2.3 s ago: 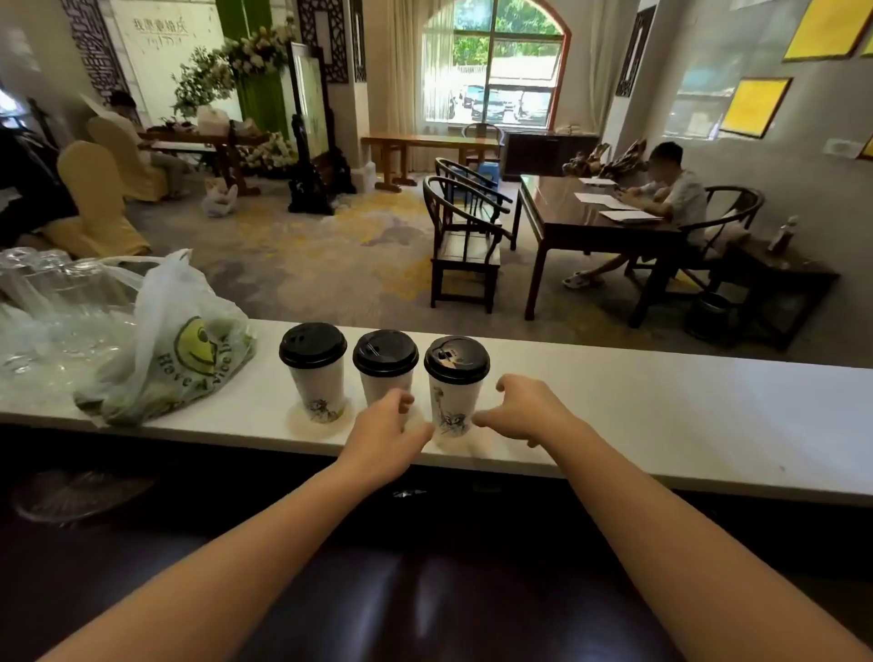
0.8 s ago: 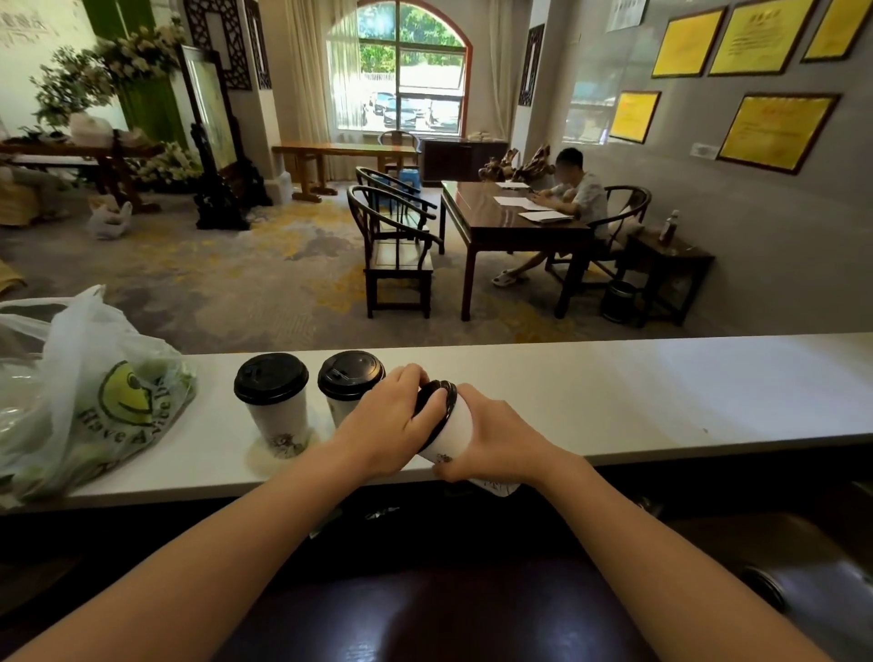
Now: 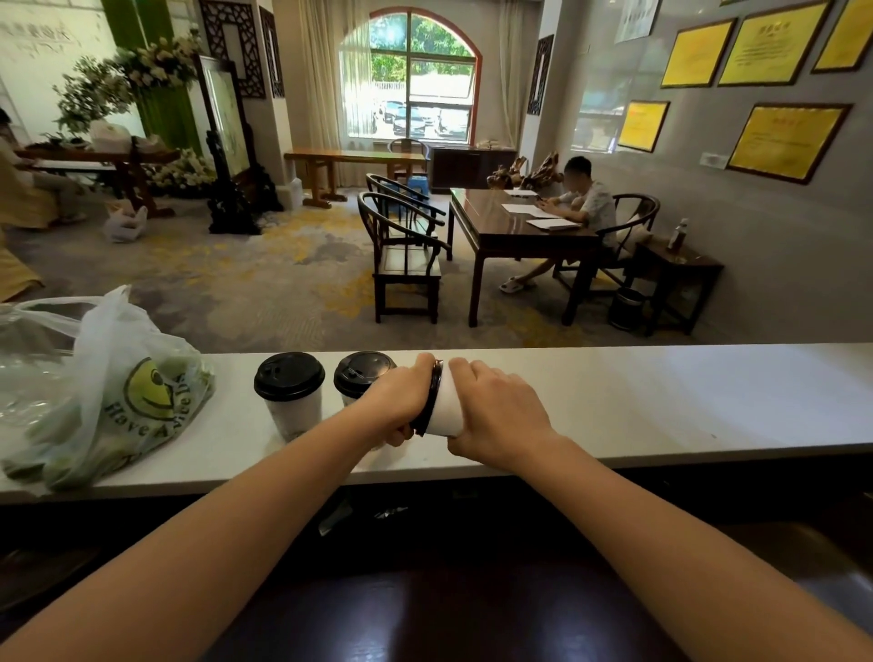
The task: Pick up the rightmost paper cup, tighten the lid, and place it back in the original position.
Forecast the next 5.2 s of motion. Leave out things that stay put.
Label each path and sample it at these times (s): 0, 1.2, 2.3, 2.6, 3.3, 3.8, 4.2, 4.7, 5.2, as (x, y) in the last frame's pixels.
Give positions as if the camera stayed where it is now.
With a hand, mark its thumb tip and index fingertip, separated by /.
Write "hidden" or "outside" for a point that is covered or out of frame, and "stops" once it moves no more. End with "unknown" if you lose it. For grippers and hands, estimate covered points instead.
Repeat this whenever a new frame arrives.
white paper cup with black lid: (447, 401) (462, 406) (529, 350) (538, 361) (537, 362) (509, 360) (488, 331) (471, 331) (468, 336)
left hand: (430, 363)/(422, 401) (444, 368)/(436, 380) (486, 423)/(449, 398) (486, 426)/(449, 401) (476, 429)/(457, 401) (501, 388)/(490, 359) (476, 357)/(472, 330) (463, 354)/(455, 333) (464, 368)/(446, 355)
right hand: (447, 436)/(450, 373) (441, 437)/(458, 370) (542, 364)/(492, 348) (549, 380)/(501, 347) (522, 380)/(533, 350) (502, 383)/(507, 347) (484, 352)/(482, 332) (462, 354)/(464, 334) (471, 364)/(481, 346)

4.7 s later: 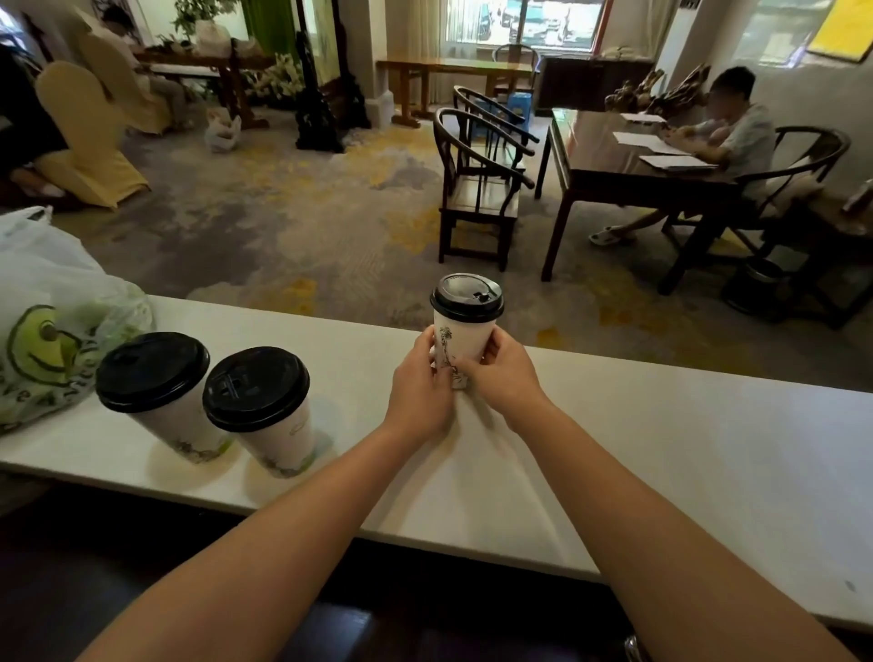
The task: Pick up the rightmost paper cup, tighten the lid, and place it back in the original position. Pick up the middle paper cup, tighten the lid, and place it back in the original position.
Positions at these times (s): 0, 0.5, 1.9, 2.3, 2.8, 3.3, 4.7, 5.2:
white paper cup with black lid: (267, 411) (267, 411) (290, 413) (317, 484) (340, 488) (335, 441) (395, 454) (417, 420)
left hand: (448, 362)/(446, 328) (446, 381)/(429, 356) (243, 463)/(251, 423) (260, 462)/(272, 387) (317, 445)/(296, 429) (285, 395)/(289, 411) (337, 456)/(310, 434) (347, 460)/(317, 417)
right hand: (448, 361)/(462, 329) (462, 376)/(488, 348) (248, 464)/(296, 375) (286, 527)/(292, 433) (293, 553)/(312, 437) (325, 490)/(348, 396) (357, 509)/(390, 395) (432, 444)/(371, 363)

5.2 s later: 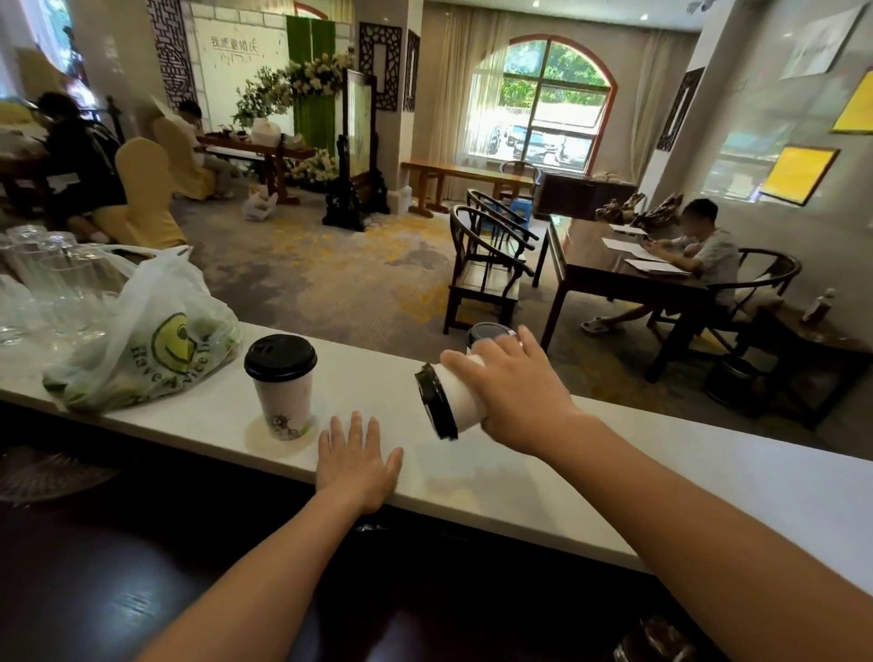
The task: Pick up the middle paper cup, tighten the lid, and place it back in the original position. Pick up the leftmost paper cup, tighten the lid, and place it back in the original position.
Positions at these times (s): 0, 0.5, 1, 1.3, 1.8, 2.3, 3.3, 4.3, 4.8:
white paper cup with black lid: (471, 394) (469, 389) (475, 358) (457, 381) (437, 383) (416, 346) (414, 353) (423, 352) (423, 352)
left hand: (397, 444)/(371, 413) (398, 444)/(372, 414) (396, 445)/(370, 413) (406, 462)/(381, 422) (433, 415)/(423, 374) (406, 367)/(399, 336) (399, 377)/(399, 352) (347, 448)/(348, 455) (254, 417)/(250, 365)
right hand: (479, 414)/(443, 353) (467, 407)/(426, 383) (443, 382)/(474, 326) (424, 394)/(454, 350) (407, 402)/(442, 358) (413, 372)/(424, 345) (420, 386)/(419, 361) (365, 411)/(370, 400) (279, 422)/(325, 366)

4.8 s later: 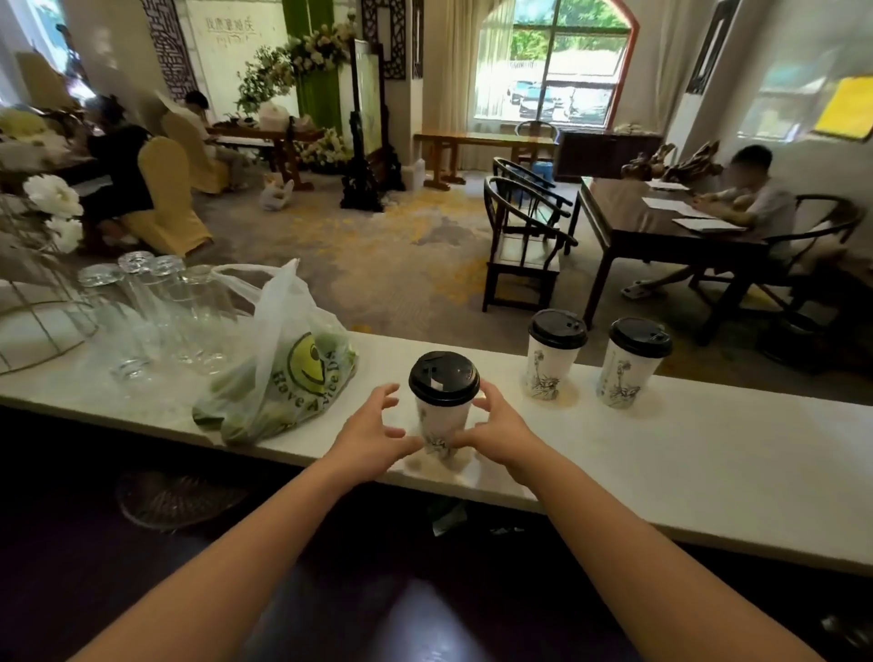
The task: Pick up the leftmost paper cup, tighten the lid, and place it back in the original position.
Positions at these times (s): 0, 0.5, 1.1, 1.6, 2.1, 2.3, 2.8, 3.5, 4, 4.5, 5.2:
white paper cup with black lid: (443, 401) (437, 425) (401, 452) (401, 442) (403, 408) (404, 407) (425, 386) (444, 393) (468, 368) (468, 373) (456, 376)
left hand: (424, 441)/(401, 384) (401, 364)/(414, 359) (411, 378)/(403, 388) (409, 363)/(397, 376) (404, 353)/(392, 378) (407, 341)/(386, 371) (417, 364)/(414, 389) (410, 430)/(406, 415) (418, 427)/(410, 396) (417, 426)/(408, 394) (435, 425)/(421, 376)
right hand: (445, 444)/(470, 379) (412, 433)/(434, 401) (383, 460)/(385, 438) (371, 442)/(387, 409) (376, 431)/(419, 393) (374, 429)/(417, 392) (408, 357)/(417, 368) (417, 391)/(453, 368) (467, 393)/(448, 327) (463, 386)/(434, 362) (432, 381)/(467, 352)

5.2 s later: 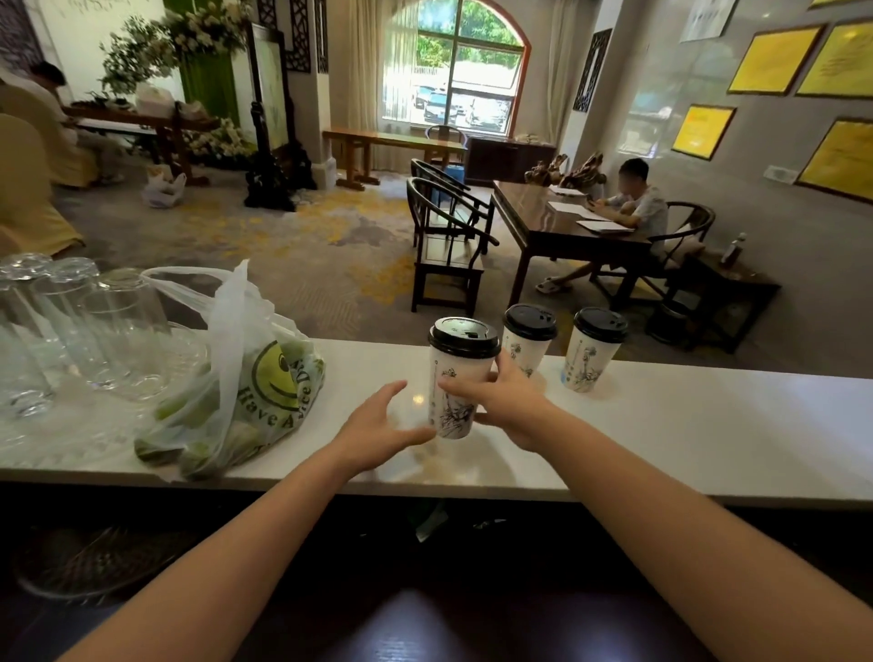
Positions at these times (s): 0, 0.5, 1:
white paper cup with black lid: (458, 377) (429, 339) (426, 342)
left hand: (434, 429)/(405, 381) (432, 375)/(418, 342) (423, 371)/(414, 348)
right hand: (437, 384)/(464, 351) (440, 367)/(438, 334) (439, 377)/(426, 351)

